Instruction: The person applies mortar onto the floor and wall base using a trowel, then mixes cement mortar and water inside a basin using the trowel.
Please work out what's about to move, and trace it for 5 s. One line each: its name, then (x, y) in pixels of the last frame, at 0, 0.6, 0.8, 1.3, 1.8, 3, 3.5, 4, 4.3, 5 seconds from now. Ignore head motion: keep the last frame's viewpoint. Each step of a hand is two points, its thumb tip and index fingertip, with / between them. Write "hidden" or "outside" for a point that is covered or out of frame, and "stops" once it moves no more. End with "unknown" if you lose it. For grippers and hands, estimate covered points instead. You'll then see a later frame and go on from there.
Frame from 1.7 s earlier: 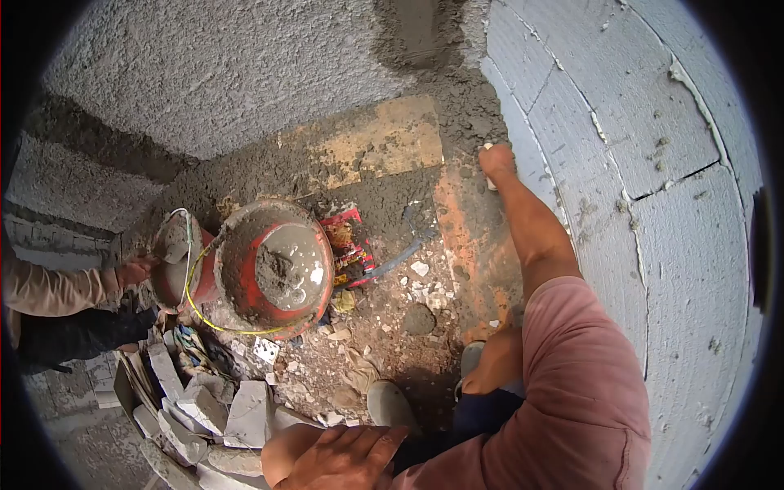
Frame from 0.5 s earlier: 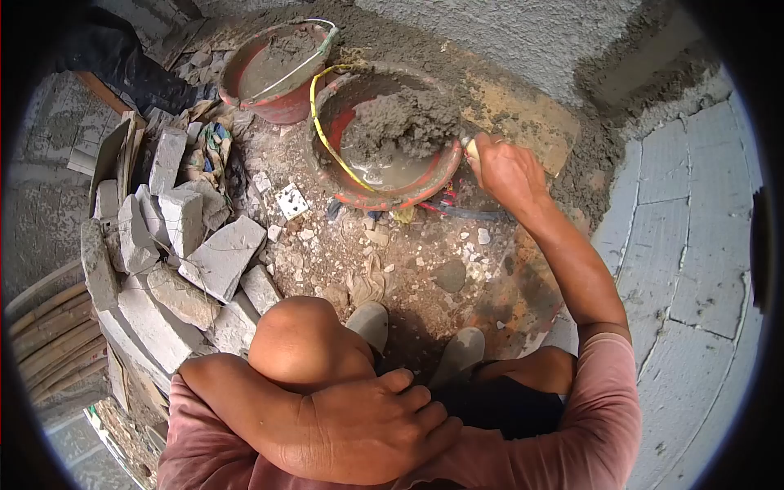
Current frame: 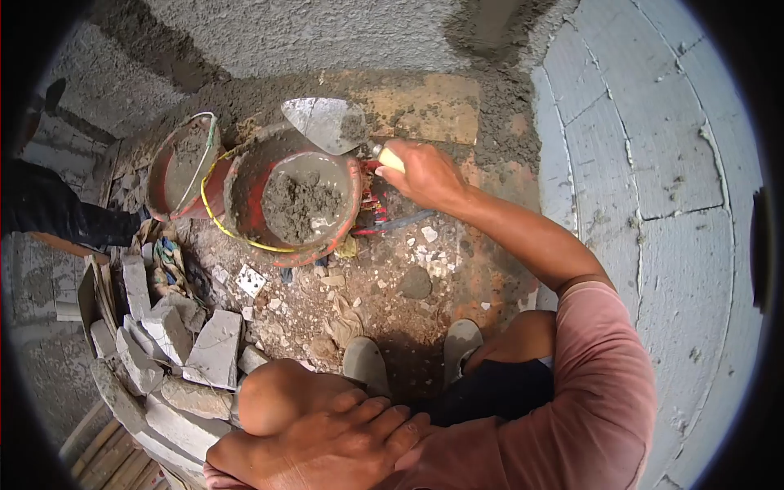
pointed steel trowel with pale wooden handle: (349, 136) (333, 144) (385, 109) (449, 128) (542, 86) (524, 97) (521, 93) (416, 168) (461, 171) (463, 138)
left hand: (416, 454)/(416, 420) (411, 417)/(419, 363) (417, 414)/(414, 357) (412, 432)/(418, 380) (412, 418)/(414, 366) (410, 410)/(421, 361) (408, 402)/(417, 353) (404, 416)/(409, 365) (397, 413)/(402, 362) (431, 146)/(419, 147)
right hand: (383, 173)/(394, 159) (393, 180)/(384, 188) (427, 125)/(403, 148) (454, 136)/(453, 142) (543, 110)/(546, 107) (534, 111)/(535, 109) (524, 106)/(526, 111) (444, 183)/(441, 183) (489, 201)/(483, 187) (485, 190)/(478, 171)

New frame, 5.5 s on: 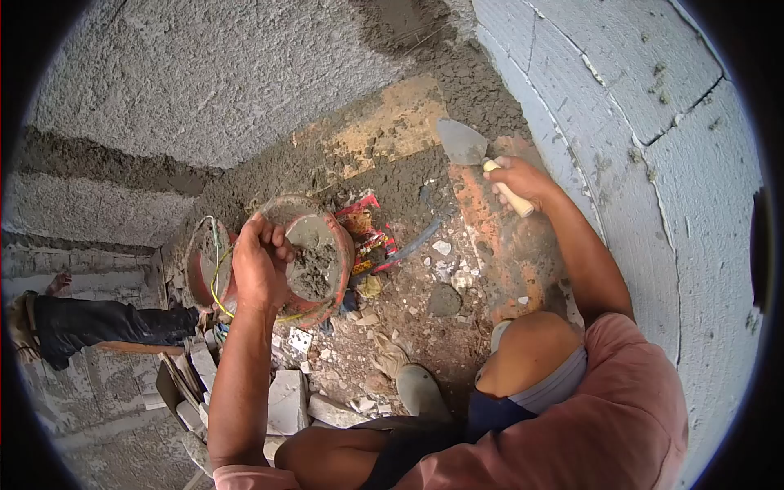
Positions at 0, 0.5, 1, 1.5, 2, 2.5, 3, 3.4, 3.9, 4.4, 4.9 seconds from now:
pointed steel trowel with pale wooden handle: (478, 157) (446, 156) (421, 128) (469, 112) (457, 173) (502, 126) (403, 155) (304, 225) (510, 160) (477, 109) (452, 89)
long thin wire: (294, 186) (251, 207) (259, 192) (249, 181) (242, 175) (215, 203) (187, 210) (190, 240) (219, 190) (251, 191) (267, 193)
left hand: (257, 215)/(263, 236) (179, 277)/(189, 293) (180, 276)/(192, 288) (170, 293)/(180, 305) (158, 297)/(169, 310) (144, 308)/(157, 316) (126, 310)/(137, 306) (138, 303)/(150, 301) (137, 306)/(151, 306) (139, 302)/(155, 303) (166, 269)/(184, 271)
right hand: (486, 174)/(487, 175) (453, 159)/(453, 165) (420, 132)/(421, 139) (470, 112)/(460, 115) (467, 179)/(470, 182) (495, 131)/(508, 130) (425, 180)/(437, 175) (346, 224)/(350, 218) (507, 165)/(506, 169) (472, 112)/(473, 120) (448, 87)/(447, 91)

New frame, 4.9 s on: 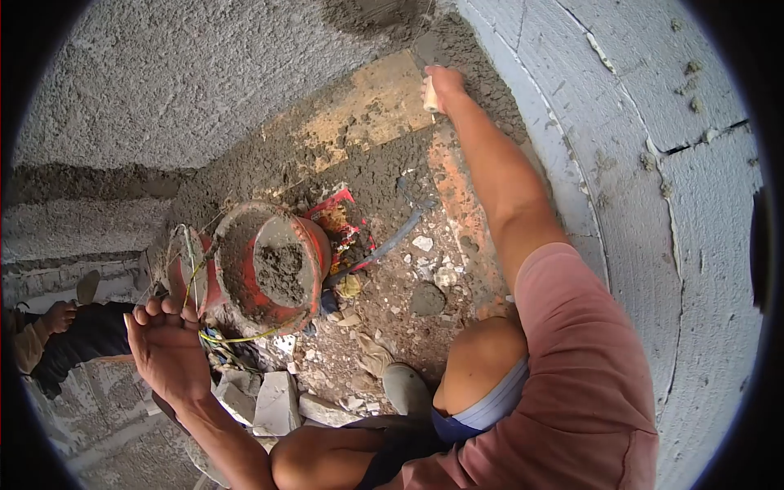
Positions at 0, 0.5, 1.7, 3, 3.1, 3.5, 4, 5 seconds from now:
pointed steel trowel with pale wooden handle: (430, 69) (434, 51) (432, 138) (266, 200) (319, 161) (440, 80) (444, 115) (519, 164)
long thin wire: (214, 220) (218, 212) (181, 187) (123, 303) (129, 291) (197, 227) (207, 240) (195, 237)
left hand: (128, 319)/(143, 321) (131, 323)/(145, 324) (119, 337)/(130, 336) (102, 372)/(106, 362) (104, 372)/(108, 363) (114, 337)/(124, 334) (125, 326)/(138, 324) (116, 355)/(128, 353)
right hand: (425, 67)/(424, 71) (434, 47)/(431, 51) (437, 154)/(439, 156) (313, 223)/(302, 196) (344, 193)/(342, 177) (436, 80)/(434, 84) (444, 127)/(439, 132) (516, 171)/(526, 164)

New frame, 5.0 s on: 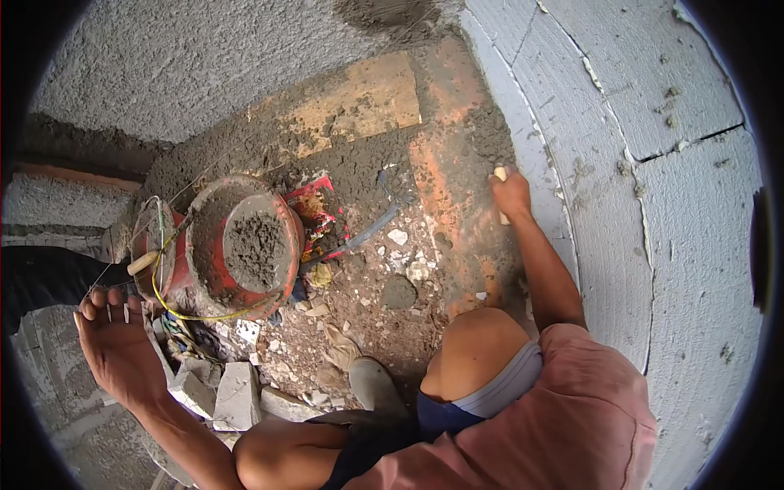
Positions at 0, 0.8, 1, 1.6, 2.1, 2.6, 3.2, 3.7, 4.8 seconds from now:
pointed steel trowel with pale wooden handle: (499, 169) (264, 199) (345, 194) (369, 188) (386, 184) (422, 103) (335, 94) (258, 93) (210, 272)
long thin wire: (184, 192) (138, 229) (178, 222) hidden hidden hidden hidden hidden hidden
left hand: (79, 318)/(93, 317) (71, 313)/(88, 302) (132, 253)/(166, 252) (437, 288)/(454, 236) (292, 475)/(287, 457) (310, 481)/(296, 456) outside/(294, 474) (274, 477)/(282, 452) (124, 285)/(140, 277)
right hand: (495, 175)/(504, 170) (316, 218)/(305, 194) (374, 243)/(378, 216) (389, 304)/(390, 291) (397, 213)/(401, 202) (419, 117)/(430, 120) (328, 120)/(336, 115) (289, 112)/(283, 99) (240, 328)/(241, 292)

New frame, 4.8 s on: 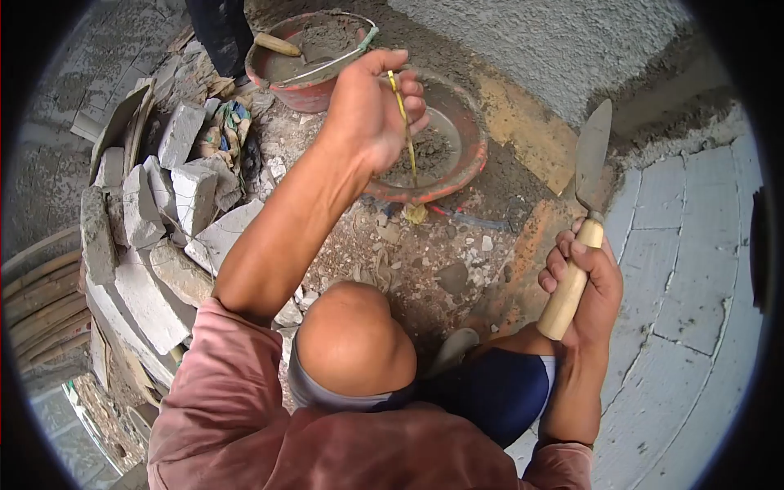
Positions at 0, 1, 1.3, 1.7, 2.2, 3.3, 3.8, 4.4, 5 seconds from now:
pointed steel trowel with pale wooden handle: (590, 206) (413, 127) (401, 144) (404, 170) (392, 162) (411, 164) (385, 139) (394, 169) (390, 128)
red mortar basin with yellow handle: (423, 138) (393, 156) (388, 154) (379, 155) stops
left hand: (399, 53)/(415, 72) (318, 177)/(332, 178) (308, 165)/(327, 164) (285, 149)/(303, 154) (287, 153)/(304, 155) stops
right hand: (579, 249)/(578, 228) (457, 140)/(450, 130) (426, 146)/(425, 145) (427, 165)/(427, 163) (414, 163)/(415, 162) (417, 171)/(426, 171) (411, 149)/(414, 145) (417, 174)/(418, 167) (440, 136)/(435, 122)

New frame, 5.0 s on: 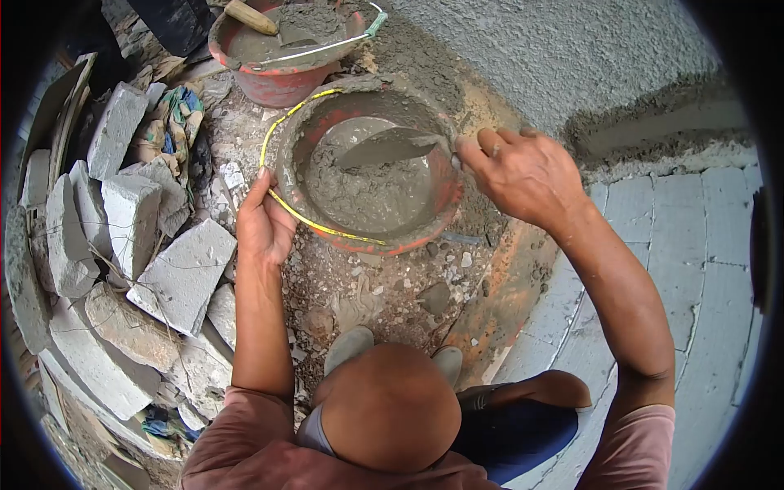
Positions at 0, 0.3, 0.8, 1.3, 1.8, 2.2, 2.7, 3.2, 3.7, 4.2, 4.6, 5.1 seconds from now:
pointed steel trowel with pale wooden handle: (423, 146) (478, 153) (485, 154) (514, 85) (488, 159) (482, 142) (460, 89) (470, 62) (442, 98) (432, 60) (479, 55) (474, 119)
left hand: (261, 169)/(286, 159) (267, 169)/(288, 160) (269, 165)/(294, 155) (265, 166)/(289, 156) (270, 165)/(300, 158) (273, 166)/(296, 156) (272, 167)/(294, 167) (545, 270)/(535, 295) (531, 289)/(498, 246) (525, 300)/(482, 258) (534, 336)/(499, 285) (533, 349)/(489, 304)
right hand: (488, 166)/(483, 148) (515, 202)/(519, 184) (523, 203)/(526, 187) (548, 96)/(554, 98) (505, 167)/(509, 169) (505, 151)/(506, 148) (468, 94)/(470, 89) (503, 81)/(505, 71) (461, 104)/(465, 104) (443, 68)/(444, 66) (509, 78)/(513, 70) (501, 122)/(501, 121)

